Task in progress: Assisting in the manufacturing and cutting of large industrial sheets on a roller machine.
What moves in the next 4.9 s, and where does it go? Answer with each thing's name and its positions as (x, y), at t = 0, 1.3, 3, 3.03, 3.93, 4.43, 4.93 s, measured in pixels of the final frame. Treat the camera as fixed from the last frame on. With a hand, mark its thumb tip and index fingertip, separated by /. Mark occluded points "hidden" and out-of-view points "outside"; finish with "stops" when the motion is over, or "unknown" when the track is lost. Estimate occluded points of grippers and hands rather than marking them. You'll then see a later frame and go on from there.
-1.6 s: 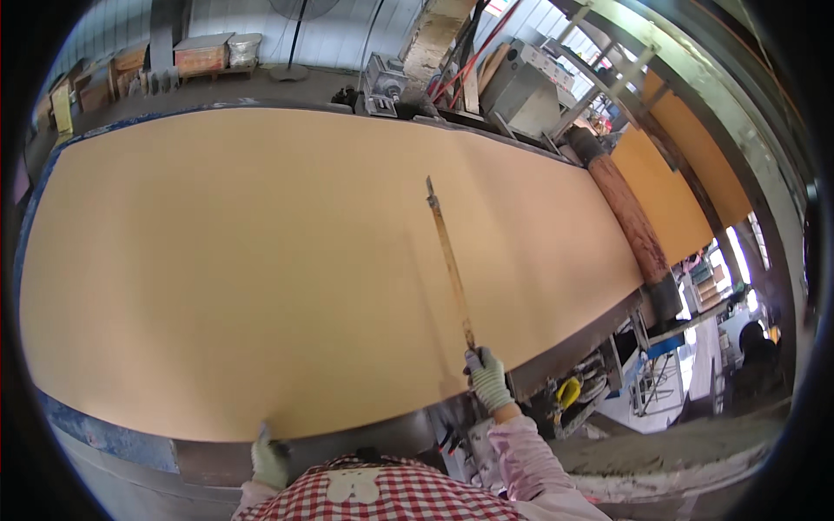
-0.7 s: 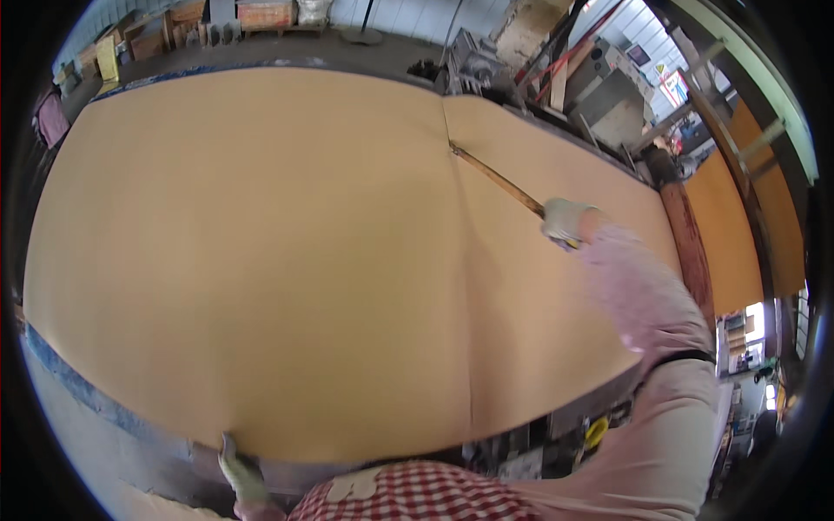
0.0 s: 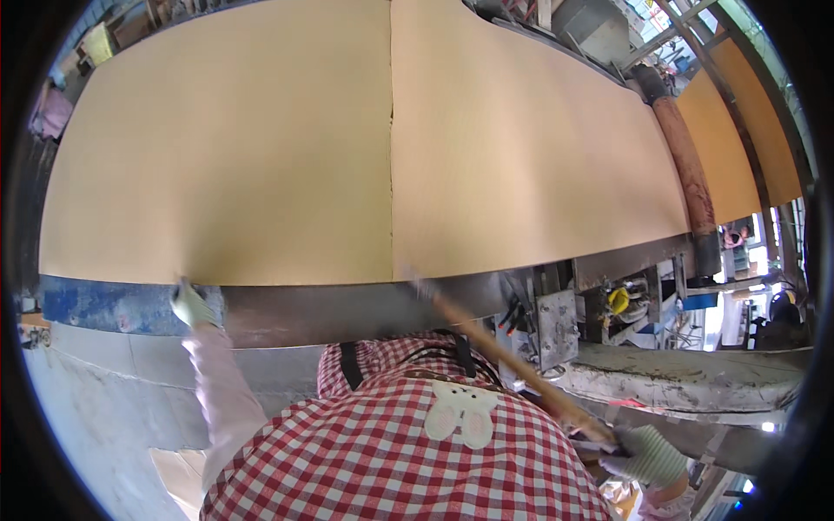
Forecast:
long wooden-handled knife: (515, 365) (420, 163) (539, 106) (535, 98) (474, 131) (444, 390) (502, 136)
large tan sheet: (534, 156) (388, 129) (348, 103) (349, 99) (236, 149) (170, 155) (65, 134)
large tan sheet: hidden hidden hidden hidden (465, 102) (465, 102) (433, 102)
left hand: (178, 274)/(186, 282) (235, 262)/(238, 255) (331, 280)/(347, 281) (330, 282)/(345, 283) (186, 282)/(197, 289) (149, 275)/(160, 281) (245, 197)/(237, 193)
right hand: (602, 460)/(608, 450) (456, 268)/(464, 263) (546, 167)/(547, 179) (544, 155)/(547, 167) (554, 183)/(559, 189) (523, 506)/(528, 495) (519, 243)/(523, 241)

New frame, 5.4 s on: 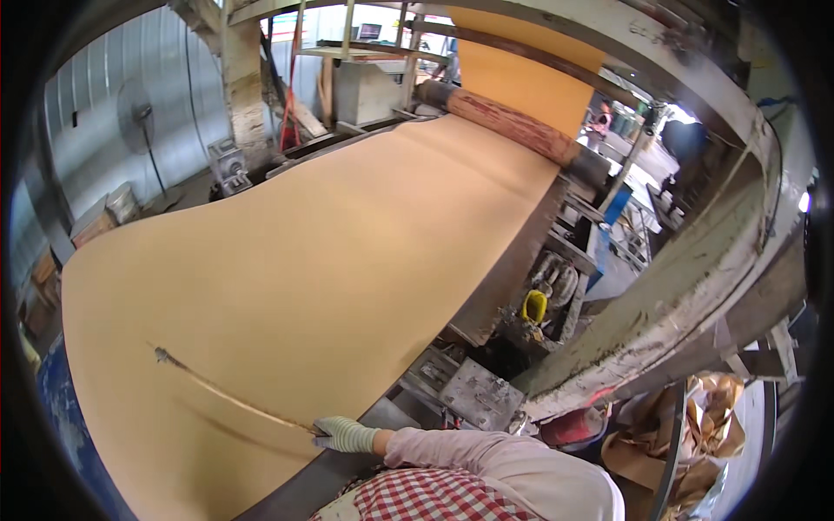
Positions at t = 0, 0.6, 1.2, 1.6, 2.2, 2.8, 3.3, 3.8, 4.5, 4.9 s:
long wooden-handled knife: (235, 400) (274, 379) (293, 343) (327, 266) (254, 200) (324, 376) (342, 431) (325, 298) (257, 398) (257, 397)
large tan sheet: (274, 306) (224, 345) (121, 431) (150, 366) (183, 364) (179, 425) hidden hidden hidden hidden
large tan sheet: hidden hidden hidden hidden hidden (193, 365) (193, 365) (303, 297) (153, 433) (140, 399)
left hand: (193, 512)/(193, 503) (303, 452)/(319, 448) (259, 484)/(272, 482) (262, 489)/(276, 484) outside/(264, 519) outside outside (150, 490)/(153, 479) (285, 467)/(299, 454) (284, 464)/(311, 456)
right hand: (316, 442)/(321, 432) (350, 448)/(350, 438) (367, 422)/(370, 424) (373, 327)/(381, 331) (275, 208)/(279, 205) (405, 394)/(410, 389) (471, 509)/(482, 495) (371, 348)/(377, 342) (350, 429)/(355, 422) (339, 433)/(343, 422)

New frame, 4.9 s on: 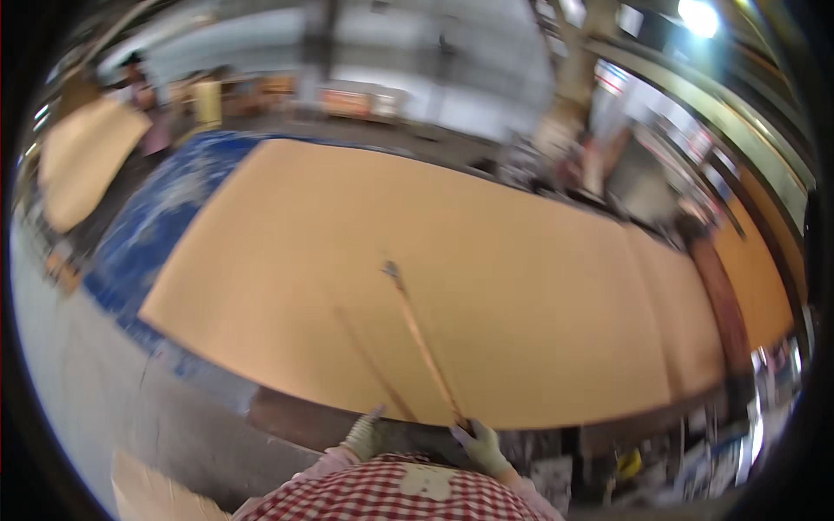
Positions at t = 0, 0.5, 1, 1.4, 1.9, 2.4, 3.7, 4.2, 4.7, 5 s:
long wooden-handled knife: (425, 349) (467, 344) (555, 313) (551, 233) (527, 251) outside (435, 358) (461, 364) (462, 349) (517, 345)
large tan sheet: (391, 280) (442, 291) (409, 259) (402, 252) (346, 276) (285, 283) (87, 165) hidden hidden hidden
large tan sheet: hidden hidden hidden hidden (570, 328) (570, 328) (426, 298) (451, 314) (421, 306) (404, 290)
left hand: (382, 406)/(405, 419) (363, 395)/(373, 396) (356, 400)/(369, 400) (326, 410)/(340, 412) (258, 385)/(272, 382) (204, 333)/(215, 331) (354, 405)/(365, 401) (327, 397)/(337, 404) (392, 410)/(397, 419) (372, 409)/(383, 419)
right hand: (453, 429)/(461, 423) (467, 435)/(469, 433) (547, 384)/(549, 389) (558, 265)/(565, 269) (560, 283)/(561, 286) outside (463, 434)/(470, 431) (469, 446)/(475, 441) (463, 442)/(471, 436) (505, 431)/(507, 433)

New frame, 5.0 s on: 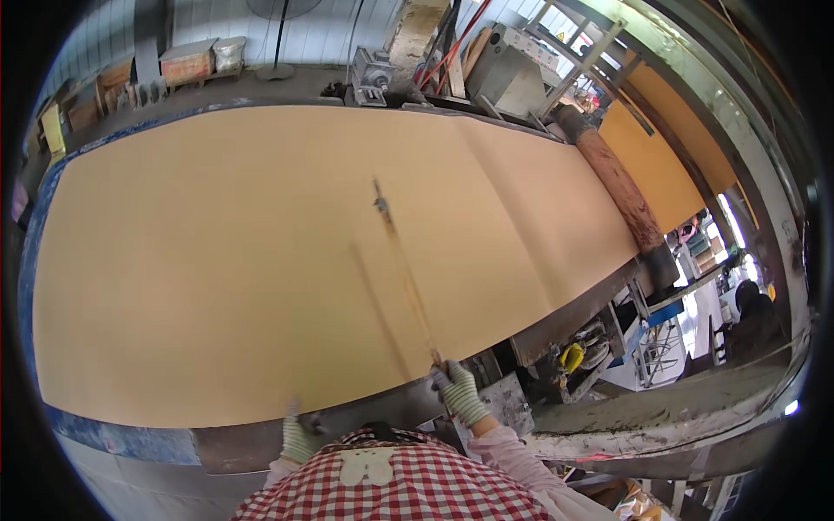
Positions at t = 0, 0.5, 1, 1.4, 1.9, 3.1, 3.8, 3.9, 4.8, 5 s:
long wooden-handled knife: (408, 276) (442, 158) (390, 145) (447, 398) (454, 348) (325, 284) (344, 270) (341, 280) (444, 204) (412, 146)
large tan sheet: (261, 267) (284, 189) (237, 210) (191, 319) (132, 477) stops
large tan sheet: hidden hidden hidden (439, 263) (439, 263) (306, 279) (236, 261) (232, 268) (239, 250) (242, 221)
left hand: (294, 398)/(309, 401) (280, 409)/(294, 408) (212, 434)/(224, 434) (147, 399)/(155, 403) (235, 422)/(260, 419) (197, 397)/(188, 392) (186, 387)/(192, 382) (140, 415)/(148, 397) (244, 407)/(254, 394) (255, 413)/(268, 407)
right hand: (432, 371)/(435, 371) (463, 196)/(471, 201) (429, 171)/(432, 173) (542, 447)/(542, 439) (549, 462)/(551, 458) (365, 360)/(370, 354) (400, 365)/(408, 360) (398, 372)/(405, 370) (468, 260)/(475, 267) (429, 177)/(437, 182)

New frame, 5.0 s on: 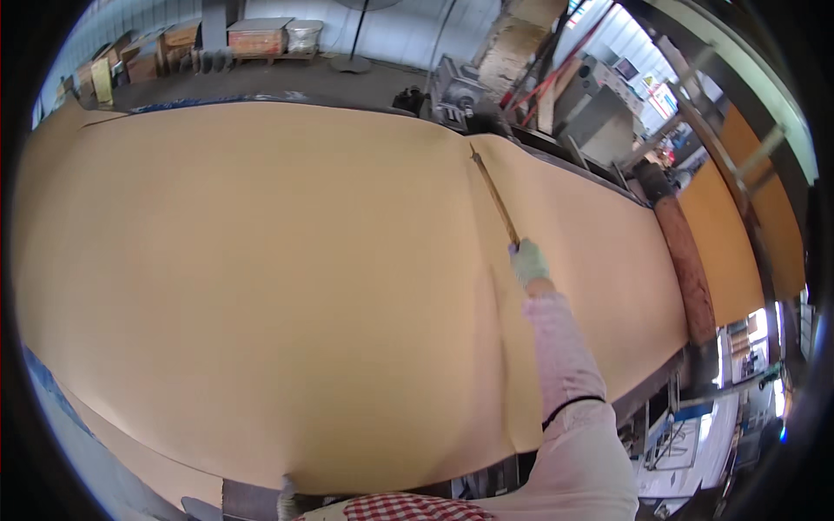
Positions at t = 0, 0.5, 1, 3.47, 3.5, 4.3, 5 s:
long wooden-handled knife: (496, 199) (431, 225) outside (455, 470) (461, 462) (467, 386) (397, 205)
large tan sheet: (254, 287) (167, 337) (151, 368) hidden hidden hidden hidden
large tan sheet: hidden (503, 307) (503, 307) (263, 336) (261, 333) (273, 332) (73, 350)
left hand: (247, 477)/(262, 471) (160, 457)/(170, 443) (109, 365)/(115, 359) (239, 461)/(263, 464) (229, 458)/(251, 460) (269, 448)/(281, 436) (145, 461)/(161, 452)
right hand: (508, 244)/(516, 251) (487, 273)/(492, 275) outside outside outside (391, 469)/(400, 465) (424, 285)/(433, 292)

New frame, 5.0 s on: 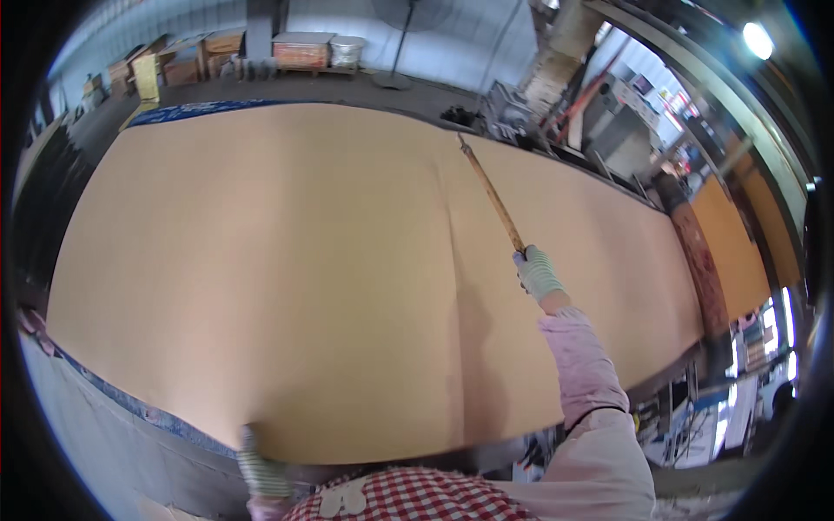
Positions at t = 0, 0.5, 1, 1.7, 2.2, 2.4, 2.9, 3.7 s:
long wooden-handled knife: (494, 198) (408, 156) (281, 434) (316, 434) (361, 381) (414, 383) (553, 304) (523, 173)
large tan sheet: (261, 280) (184, 252) (111, 300) hidden hidden hidden hidden hidden
large tan sheet: hidden (516, 281) (516, 281) (232, 356) (408, 346) (388, 330) (401, 288) (357, 264)
left hand: (237, 434)/(255, 424) (151, 396)/(160, 387) (114, 347)/(121, 341) (200, 394)/(218, 394) (280, 404)/(296, 396) (249, 399)/(265, 390) (326, 427)/(335, 425) (319, 442)/(331, 450)
right hand: (513, 255)/(519, 261) (426, 187)/(432, 192) outside outside (402, 488)/(409, 480) (441, 485)/(448, 479) (555, 385)/(553, 387) (537, 196)/(541, 199)

